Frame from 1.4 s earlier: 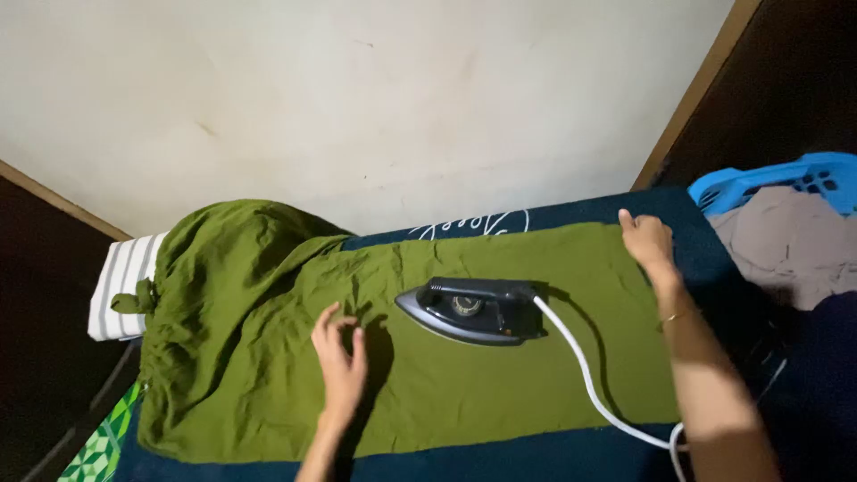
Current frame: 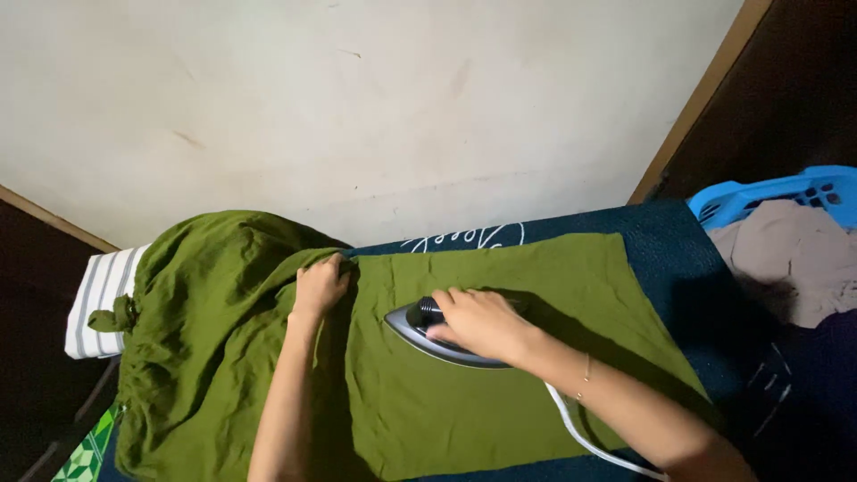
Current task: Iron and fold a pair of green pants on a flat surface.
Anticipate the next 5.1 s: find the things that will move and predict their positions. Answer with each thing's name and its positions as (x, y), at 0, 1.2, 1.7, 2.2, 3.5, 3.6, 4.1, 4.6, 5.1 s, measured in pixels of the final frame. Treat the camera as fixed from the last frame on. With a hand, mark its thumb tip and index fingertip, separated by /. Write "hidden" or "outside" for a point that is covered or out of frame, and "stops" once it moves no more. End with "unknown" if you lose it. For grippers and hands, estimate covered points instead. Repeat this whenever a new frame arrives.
green pants: (382, 355) (361, 314) (361, 313) (363, 312) (386, 354) (391, 355) (385, 354) (368, 368) (365, 364)
black clothes iron: (455, 331) (644, 334) (643, 329) (651, 326) (497, 269) (544, 262) (589, 265) (387, 277) (399, 286)
left hand: (349, 275)/(339, 262) (589, 250)/(605, 242) (597, 254)/(625, 248) (610, 243)/(635, 229) (368, 263)/(350, 261) (366, 261)/(348, 262) (324, 273)/(310, 265) (305, 286)/(293, 259) (316, 339)/(287, 324)
right hand: (428, 331)/(438, 300) (662, 323)/(639, 290) (647, 324)/(639, 287) (615, 314)/(650, 301) (459, 267)/(492, 250) (507, 257)/(550, 249) (552, 263)/(586, 238) (342, 279)/(377, 261) (354, 286)/(396, 271)

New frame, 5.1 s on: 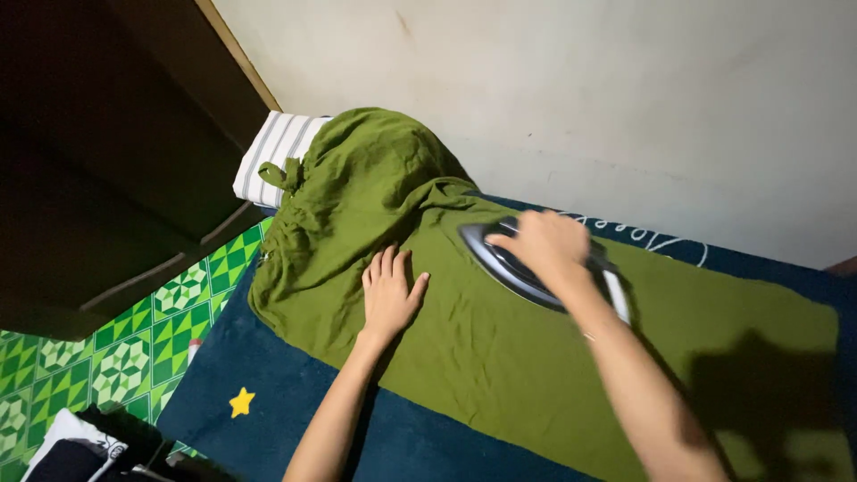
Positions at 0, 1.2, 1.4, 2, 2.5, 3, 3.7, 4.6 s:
green pants: (462, 321) (460, 314) (446, 283) (476, 262) (466, 288) (461, 288) (470, 286) (480, 306)
black clothes iron: (526, 261) (464, 263) (527, 336) (425, 317) (369, 325) (600, 415) (375, 341) (535, 384)
left hand: (426, 276)/(405, 251) (266, 283)/(256, 275) (256, 281)/(249, 272) (259, 285)/(240, 274) (263, 286)/(241, 276) (253, 295)/(239, 270) (253, 284)/(248, 262) (410, 280)/(410, 261)
right hand: (488, 243)/(535, 246) (425, 252)/(468, 245) (491, 329)/(529, 329) (386, 315)/(429, 303) (329, 314)/(354, 291) (579, 401)/(605, 387) (335, 327)/(361, 310) (497, 365)/(525, 347)

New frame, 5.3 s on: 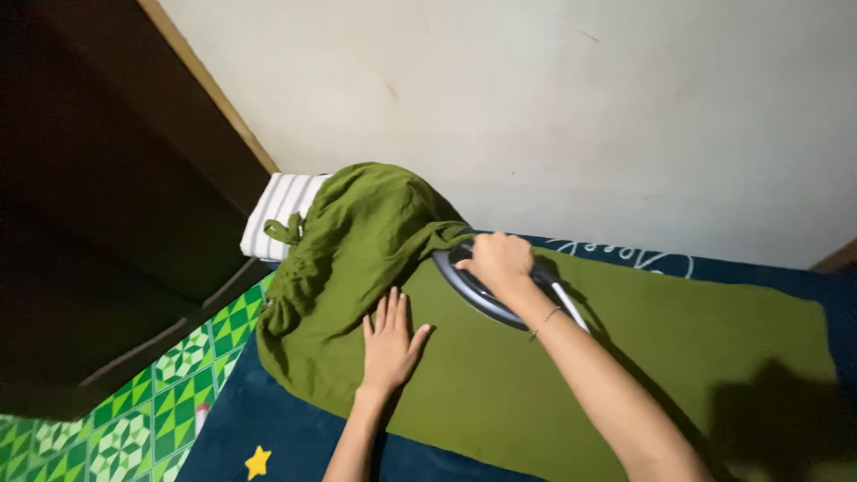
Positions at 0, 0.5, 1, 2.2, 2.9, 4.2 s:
green pants: (469, 341) (469, 341) (469, 341) (469, 341) (469, 341) (448, 283)
black clothes iron: (491, 281) (504, 270) (588, 283) (575, 434) (638, 440) (361, 316)
left hand: (426, 324)/(398, 292) (427, 325)/(401, 292) (424, 325)/(400, 292) (425, 327)/(416, 304) (458, 340)/(444, 309) (247, 294)/(232, 290)
right hand: (456, 266)/(485, 260) (473, 249)/(502, 244) (551, 260)/(590, 259) (537, 436)/(574, 427) (609, 448)/(632, 425) (325, 318)/(352, 304)

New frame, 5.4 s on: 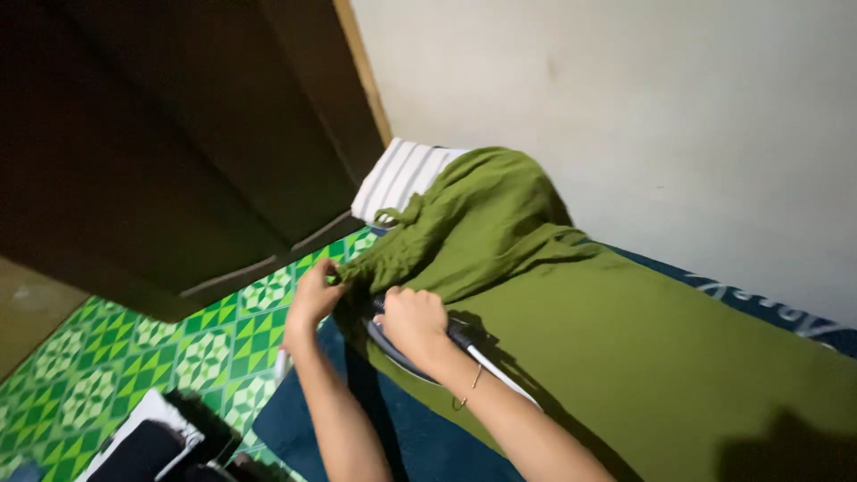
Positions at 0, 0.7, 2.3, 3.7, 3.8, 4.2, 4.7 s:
green pants: (556, 315) (594, 338) (572, 364) (521, 359) (527, 360) (548, 364) (490, 312)
black clothes iron: (408, 335) outside outside outside stops
left hand: (346, 284)/(336, 269) (613, 389)/(606, 336) (381, 263)/(342, 250) (326, 305)/(329, 293) (330, 301)/(319, 288) (594, 284)/(578, 271) (585, 265)/(566, 254)
right hand: (375, 318)/(399, 305) (696, 337)/(739, 348) outside unknown

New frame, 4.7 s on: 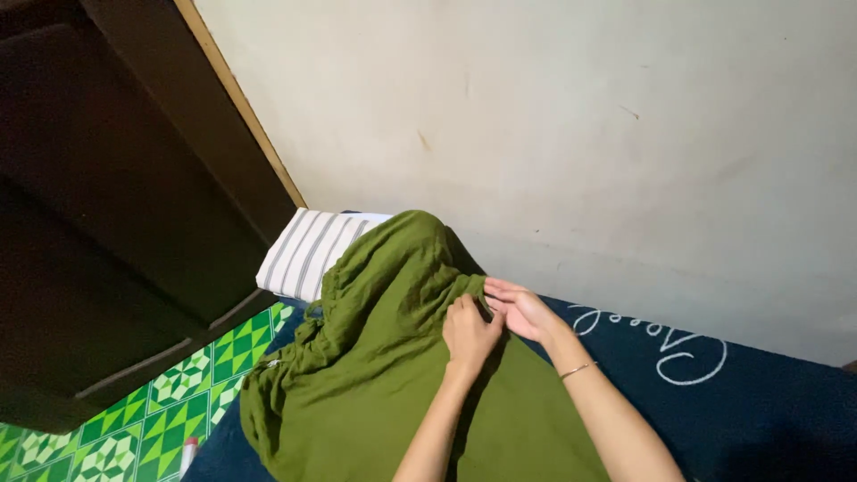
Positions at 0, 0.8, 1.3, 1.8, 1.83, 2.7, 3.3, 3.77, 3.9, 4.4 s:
green pants: (415, 375) (432, 340) (479, 427) (480, 450) (480, 451) (485, 449) (479, 458) (488, 442) (484, 430) (494, 447)
left hand: (494, 315)/(475, 306) (395, 399)/(415, 388) (314, 464)/(338, 442) (307, 466)/(328, 448) (308, 464)/(328, 446) (306, 458)/(328, 423) outside/(338, 444) (474, 310)/(480, 295) (455, 319)/(464, 299) (433, 316)/(436, 304)
right hand: (497, 294)/(484, 284) (605, 256)/(626, 224) outside outside outside outside outside outside outside outside

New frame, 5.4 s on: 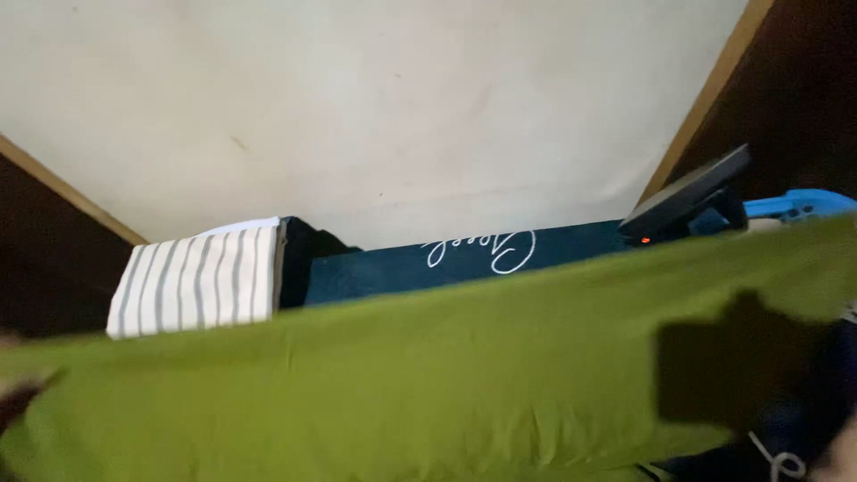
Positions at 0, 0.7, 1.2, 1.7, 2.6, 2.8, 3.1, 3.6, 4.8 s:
green pants: (415, 388) (394, 358) (378, 384) (395, 385) (403, 376) (396, 369) (394, 367) (408, 348) (378, 337)
black clothes iron: (690, 205) (690, 205) (690, 205) (690, 205) (617, 254) (529, 347) (500, 365) (328, 413) (330, 393)
left hand: (109, 332)/(99, 323) (216, 281)/(202, 258) (291, 474)/(282, 426) (252, 481)/(265, 443) (316, 459)/(320, 417) (320, 451)/(315, 418) (309, 455)/(290, 425) outside/(245, 468) (139, 460)/(92, 455)

